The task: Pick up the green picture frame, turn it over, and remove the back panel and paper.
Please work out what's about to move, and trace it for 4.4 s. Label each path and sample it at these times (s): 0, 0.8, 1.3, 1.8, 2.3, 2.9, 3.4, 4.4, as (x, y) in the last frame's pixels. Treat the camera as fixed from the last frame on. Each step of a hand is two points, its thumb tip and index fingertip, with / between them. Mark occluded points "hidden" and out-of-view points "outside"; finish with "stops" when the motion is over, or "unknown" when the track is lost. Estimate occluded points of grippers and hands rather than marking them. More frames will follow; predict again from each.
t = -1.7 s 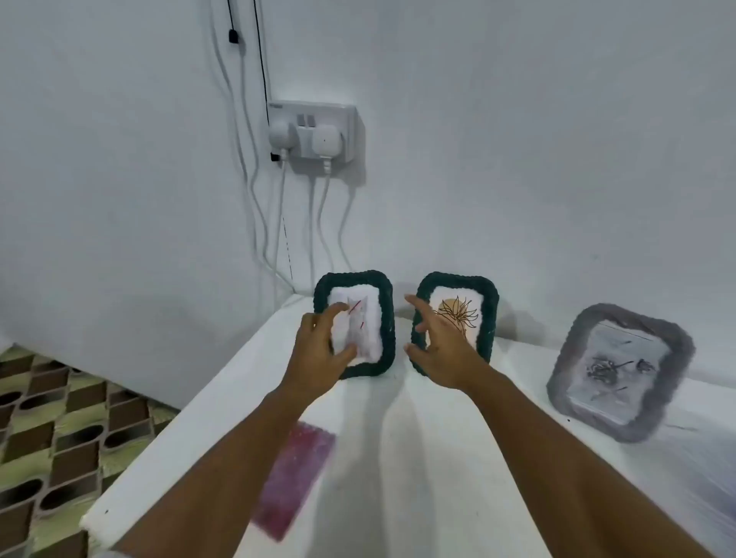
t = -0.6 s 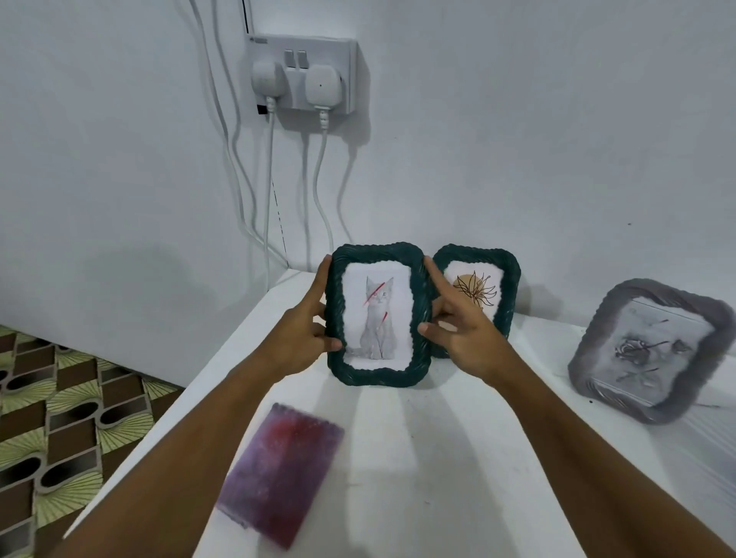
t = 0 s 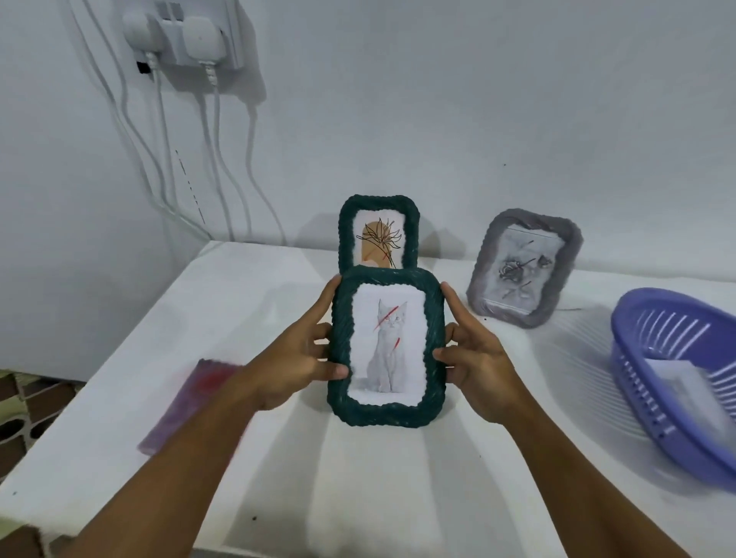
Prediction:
green picture frame: (388, 346) (399, 371) (427, 377) (440, 398) (429, 439) (428, 442) (427, 440) (430, 426)
brown cardboard back panel: hidden hidden hidden (440, 399) (429, 440) (428, 442) (427, 440) (432, 421)
white paper with cat print: (388, 345) (401, 367) hidden hidden hidden hidden hidden hidden
left hand: (350, 374)/(344, 278) (362, 368)/(352, 303) (445, 360)/(444, 329) (424, 388)/(406, 339) (404, 430)/(391, 376) (399, 413)/(392, 380) (399, 414)/(392, 373) (404, 455)/(396, 410)
right hand: (433, 354)/(435, 289) (444, 366)/(438, 329) (435, 310)/(440, 295) (490, 358)/(483, 326) (468, 410)/(462, 374) (447, 411)/(450, 380) (446, 411)/(446, 375) (465, 476)/(463, 441)

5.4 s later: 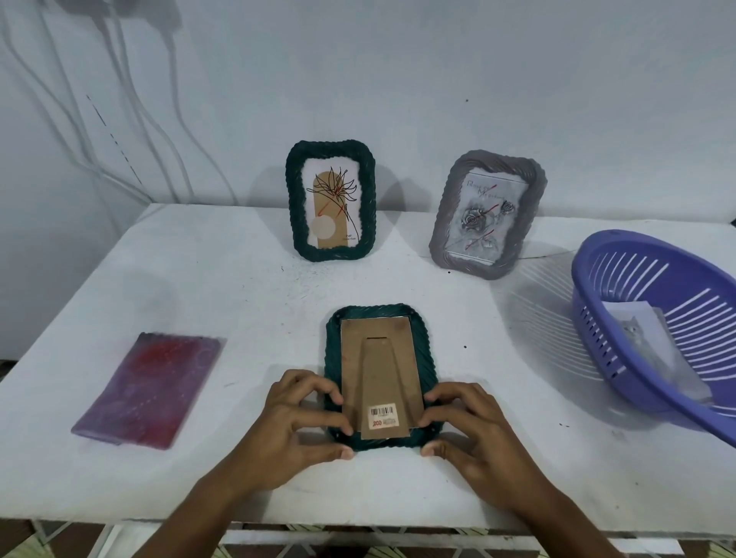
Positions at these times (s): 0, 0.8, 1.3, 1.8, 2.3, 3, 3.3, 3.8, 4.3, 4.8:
brown cardboard back panel: (381, 376) (381, 376) (384, 374) (386, 364) (353, 333) (275, 364) (277, 364) (270, 365) stops
left hand: (355, 457)/(357, 432) (379, 379)/(366, 348) (413, 365)/(370, 331) (411, 357)/(377, 320) (357, 327)/(333, 298) (293, 356)/(268, 334) (300, 345)/(270, 329) (351, 328)/(337, 327) (341, 327)/(333, 329) (346, 318)/(342, 326)
right hand: (419, 446)/(417, 425) (431, 377)/(426, 360) (429, 360)/(423, 344) (431, 358)/(421, 342) (430, 358)/(423, 342) (428, 360)/(423, 346) (428, 360)/(422, 343) (427, 358)/(419, 342) (426, 361)/(416, 342) (426, 360)/(414, 344)

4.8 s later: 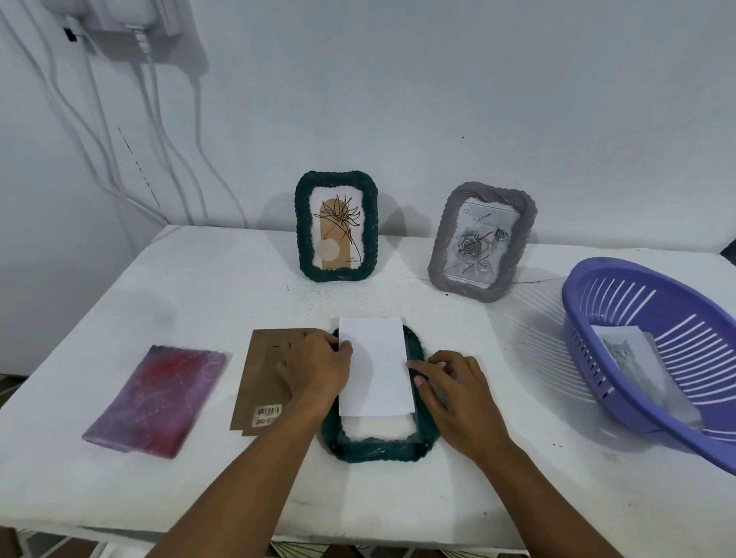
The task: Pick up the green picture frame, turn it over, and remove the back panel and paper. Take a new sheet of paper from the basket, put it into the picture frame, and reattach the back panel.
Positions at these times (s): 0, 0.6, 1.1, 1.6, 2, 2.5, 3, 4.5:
white paper with cat print: (375, 366) (406, 343) (523, 364) (586, 380) (576, 394) (564, 384) stops
white paper with gray cat print: (643, 369) (643, 369) (643, 369) (643, 369) (643, 369) (619, 371) (618, 374) (456, 333)
purple plastic basket: (657, 354) (657, 354) (694, 364) (711, 362) (687, 365) (681, 367) (668, 366) (654, 358)
left hand: (347, 336)/(343, 343) (376, 306)/(379, 298) (494, 358)/(489, 325) (559, 373)/(548, 343) (558, 368)/(545, 340) (622, 335)/(614, 313) (622, 344)/(604, 323) (440, 312)/(439, 297)
right hand: (423, 378)/(412, 362) (473, 343)/(474, 317) (576, 342)/(579, 308) (613, 332)/(612, 299) (590, 339)/(595, 307) (636, 370)/(657, 357) (661, 379)/(674, 363) (506, 328)/(501, 309)

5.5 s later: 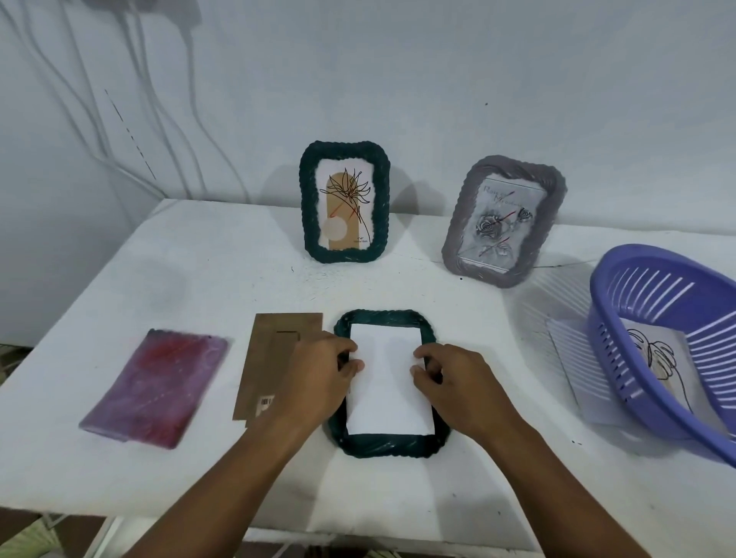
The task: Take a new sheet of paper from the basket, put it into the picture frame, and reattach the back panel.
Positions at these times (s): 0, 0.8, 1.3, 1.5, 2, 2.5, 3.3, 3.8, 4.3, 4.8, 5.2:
brown cardboard back panel: (277, 365) (277, 365) (277, 365) (277, 365) (277, 365) (277, 365) (277, 365) (282, 366) (295, 344) (375, 380) (389, 381)
left hand: (362, 354)/(356, 337) (358, 349)/(354, 333) (355, 348)/(355, 336) (359, 350)/(356, 334) (361, 366)/(361, 347) (371, 396)/(371, 358) (316, 363)/(308, 359) (303, 369)/(257, 373) (312, 348)/(276, 351) (397, 378)/(355, 369) (410, 379)/(367, 373)
right hand: (414, 362)/(413, 348) (409, 356)/(407, 336) (408, 357)/(407, 338) (414, 356)/(412, 335) (423, 390)/(418, 365) (422, 394)/(420, 365) (430, 387)/(428, 359) (431, 386)/(430, 360) (432, 384)/(430, 357) (451, 373)/(436, 353) (453, 374)/(438, 355)

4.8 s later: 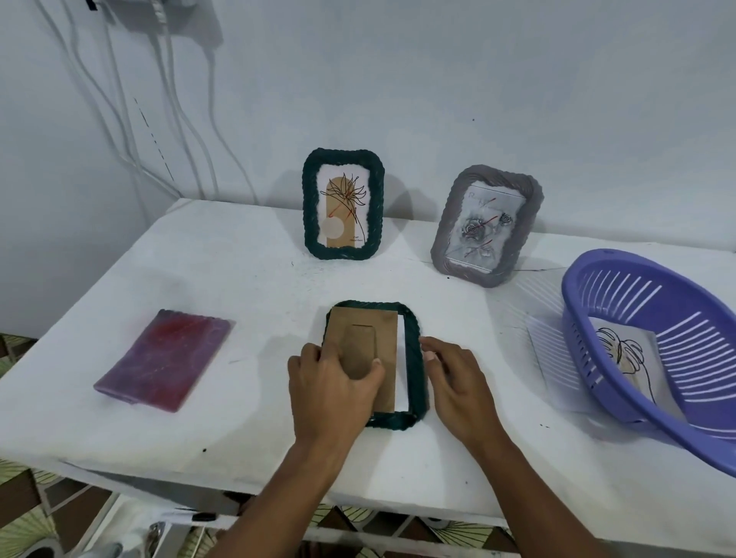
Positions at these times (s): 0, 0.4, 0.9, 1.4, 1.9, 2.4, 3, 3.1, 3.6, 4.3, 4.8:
brown cardboard back panel: (360, 359) (375, 362) stops
left hand: (379, 356)/(343, 349) (392, 359)/(354, 354) (390, 356)/(355, 356) (391, 358)/(355, 357) (391, 358)/(354, 360) (391, 357)/(352, 358) (394, 360)/(349, 352) (393, 360)/(349, 352) (338, 356)/(346, 342) (346, 408)/(345, 352) (343, 397)/(345, 358)
right hand: (431, 357)/(418, 339) (432, 358)/(420, 341) (431, 357)/(420, 341) (431, 360)/(417, 343) (430, 360)/(417, 343) (428, 360)/(416, 345) (405, 374)/(405, 348) (404, 378)/(404, 352) (400, 380)/(402, 354) (400, 377)/(400, 352) (393, 387)/(400, 353)

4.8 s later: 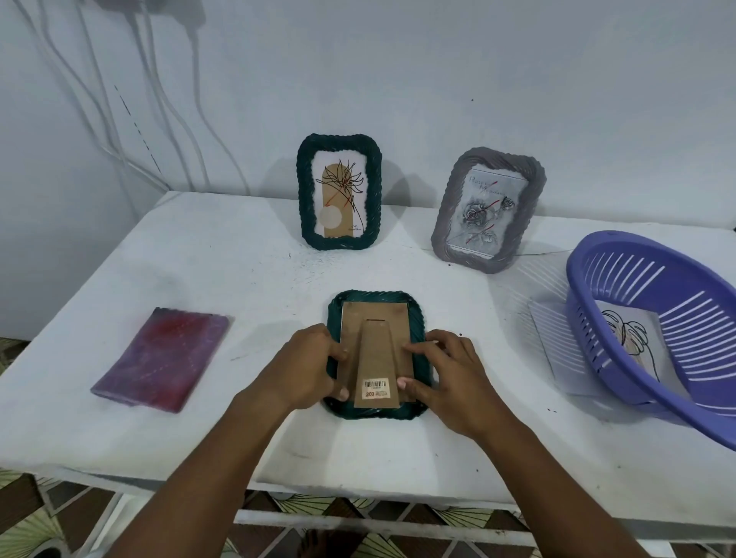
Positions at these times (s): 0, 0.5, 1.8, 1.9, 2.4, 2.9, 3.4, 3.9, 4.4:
left hand: (348, 390)/(349, 350) (355, 314)/(349, 299) (357, 323)/(352, 300) (357, 324)/(352, 301) (352, 317)/(350, 297) (345, 407)/(348, 387) (345, 411)/(344, 391) (346, 400)/(340, 394) (351, 395)/(347, 390)
right hand: (399, 378)/(405, 343) (397, 341)/(407, 337) (393, 343)/(400, 295) (393, 343)/(400, 295) (396, 336)/(405, 285) (414, 406)/(409, 377) (411, 406)/(412, 391) (410, 399)/(414, 394) (409, 400)/(413, 392)

